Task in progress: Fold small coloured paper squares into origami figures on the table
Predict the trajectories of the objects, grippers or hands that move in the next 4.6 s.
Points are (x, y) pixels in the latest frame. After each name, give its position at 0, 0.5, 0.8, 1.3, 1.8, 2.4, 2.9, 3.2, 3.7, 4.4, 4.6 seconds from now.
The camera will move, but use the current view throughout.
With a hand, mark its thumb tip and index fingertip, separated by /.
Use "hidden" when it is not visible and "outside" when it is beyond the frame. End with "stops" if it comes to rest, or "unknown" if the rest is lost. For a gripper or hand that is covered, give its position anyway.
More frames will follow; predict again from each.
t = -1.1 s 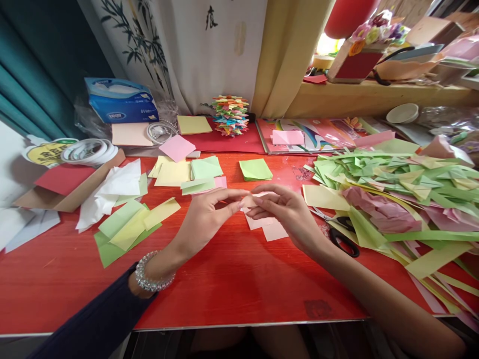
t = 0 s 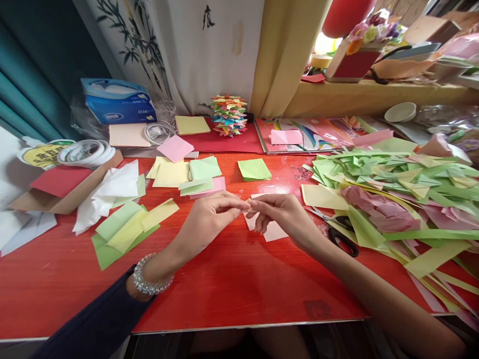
left hand: (243, 207)/(253, 208) (242, 208)/(253, 207) (242, 206)/(253, 206) (247, 205)/(248, 211) (249, 209)/(250, 217) (251, 210)/(250, 213) (246, 204)/(246, 211) (242, 203)/(242, 212) (242, 215)/(253, 202) (242, 209)/(254, 196) (243, 208)/(251, 195)
right hand: (251, 202)/(247, 214) (253, 199)/(248, 214) (253, 199)/(250, 213) (253, 201)/(249, 214) (251, 205)/(251, 216) (251, 202)/(251, 212) (247, 211)/(244, 221) (242, 216)/(236, 222) (248, 212)/(237, 214) (251, 209)/(242, 212) (252, 209)/(247, 217)

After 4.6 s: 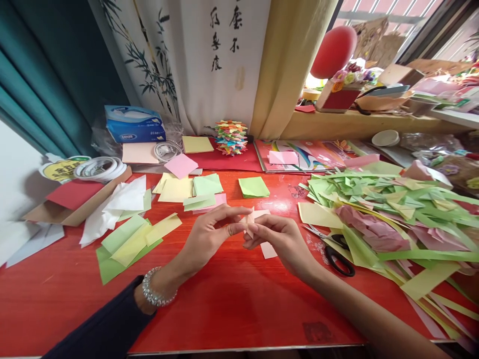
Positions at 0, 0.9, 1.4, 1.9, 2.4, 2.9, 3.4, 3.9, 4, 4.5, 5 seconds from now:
small folded pink origami piece: (249, 220) (242, 223) (244, 223) (239, 224) (239, 229) (238, 229) (241, 228) (243, 229) (240, 229) (222, 231) (220, 245)
left hand: (243, 225)/(251, 213) (244, 227)/(254, 214) (245, 225)/(255, 218) (244, 218)/(246, 224) (246, 223)/(247, 231) (243, 223)/(244, 233) (246, 221)/(245, 232) (248, 226)/(245, 236) (248, 226)/(244, 238) (225, 224)/(226, 232) (220, 220)/(232, 224)
right hand: (252, 227)/(248, 233) (255, 228)/(248, 226) (249, 232)/(243, 225) (248, 228)/(247, 240) (246, 231)/(243, 243) (243, 234)/(241, 244) (245, 231)/(245, 245) (247, 231)/(248, 247) (246, 232)/(247, 248) (252, 236)/(250, 219) (251, 229)/(252, 223)

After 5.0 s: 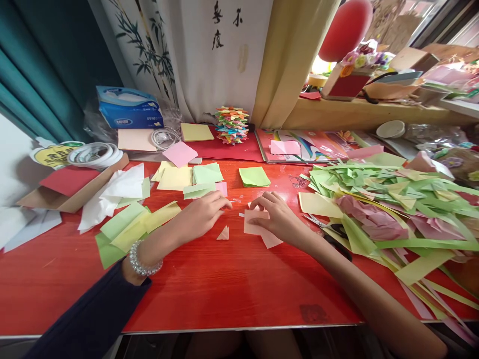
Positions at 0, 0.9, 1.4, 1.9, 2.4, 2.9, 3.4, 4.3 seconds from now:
pale pink paper square: (255, 222) (245, 211) (251, 204) (245, 217) (245, 218) (244, 219) (243, 222) (245, 230)
left hand: (221, 208)/(233, 212) (239, 204)/(239, 198) (237, 212)/(249, 206) (245, 211)/(249, 210) (247, 212)/(249, 214) (247, 212)/(250, 215) (246, 211)/(247, 217) (250, 221)/(245, 230)
right hand: (251, 218)/(253, 211) (255, 203)/(255, 208) (263, 195)/(249, 208) (252, 210)/(252, 210) (251, 210)/(251, 211) (250, 212)/(250, 212) (248, 214)/(249, 218) (250, 215)/(249, 222)

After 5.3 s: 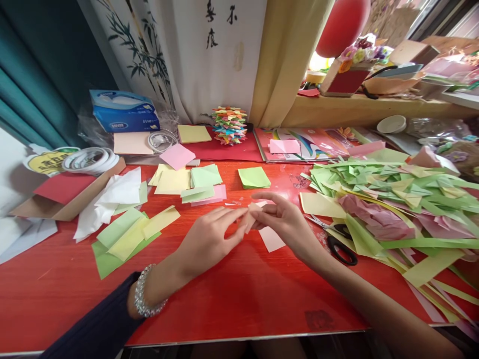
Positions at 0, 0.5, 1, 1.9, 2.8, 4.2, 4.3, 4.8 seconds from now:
pale pink paper square: (249, 218) (252, 219) (248, 224) (254, 229) (251, 231) (248, 222) stops
left hand: (248, 226)/(253, 209) (246, 217)/(250, 207) (242, 214)/(243, 203) (241, 221)/(252, 219) (248, 222)/(246, 233) (244, 215)/(246, 223) stops
right hand: (254, 210)/(251, 198) (256, 215)/(249, 195) (256, 210)/(245, 212) (258, 210)/(252, 220) (255, 214)/(249, 221) (259, 211)/(254, 206) (259, 212)/(253, 207) (257, 212)/(249, 207)

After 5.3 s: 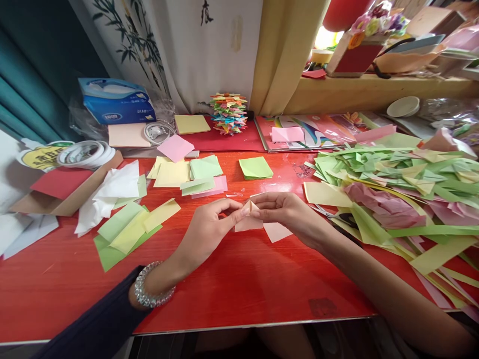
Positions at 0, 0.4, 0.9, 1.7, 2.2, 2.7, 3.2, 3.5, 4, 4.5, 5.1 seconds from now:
pale pink paper square: (249, 216) (245, 216) (247, 215) (248, 217) (249, 218) (245, 220) (246, 223) (247, 225) stops
left hand: (249, 210)/(252, 214) (244, 206)/(242, 218) (244, 205)/(245, 212) (246, 206)/(245, 213) (245, 204)/(245, 211) (243, 203)/(244, 209) (246, 208)/(249, 213) (246, 208)/(249, 215) (247, 211)/(246, 220) stops
right hand: (254, 213)/(243, 202) (253, 214)/(240, 209) (250, 210)/(256, 222) (246, 215)/(255, 225) (249, 214)/(255, 223) (256, 212)/(247, 211) (251, 216)/(246, 219) (251, 219)/(250, 226) (252, 219)/(251, 224) (253, 221)/(254, 225) (251, 224)/(257, 227)

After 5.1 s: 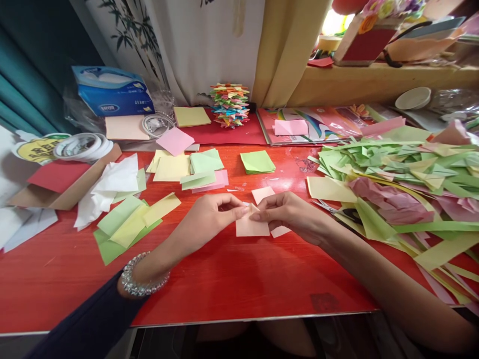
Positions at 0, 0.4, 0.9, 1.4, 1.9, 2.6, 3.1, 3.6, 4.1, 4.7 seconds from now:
pale pink paper square: (252, 221) (248, 230) (258, 212) (257, 207) (255, 207) (254, 220) (254, 223) (255, 223) (253, 221) (254, 192)
left hand: (252, 208)/(249, 215) (250, 206)/(247, 217) (248, 204)/(247, 210) (250, 202)/(248, 208) (248, 198)/(246, 206) (251, 207)/(248, 215) (251, 213)/(250, 218) (253, 213)/(252, 219) (250, 207)/(249, 218) (245, 197)/(244, 202)
right hand: (253, 219)/(259, 222) (248, 223)/(253, 229) (257, 198)/(260, 206) (261, 196)/(251, 197) (264, 198)/(257, 196) (255, 211)/(248, 214) (252, 216)/(248, 216) (253, 216)/(253, 221) (249, 214)/(254, 222) (256, 199)/(253, 206)

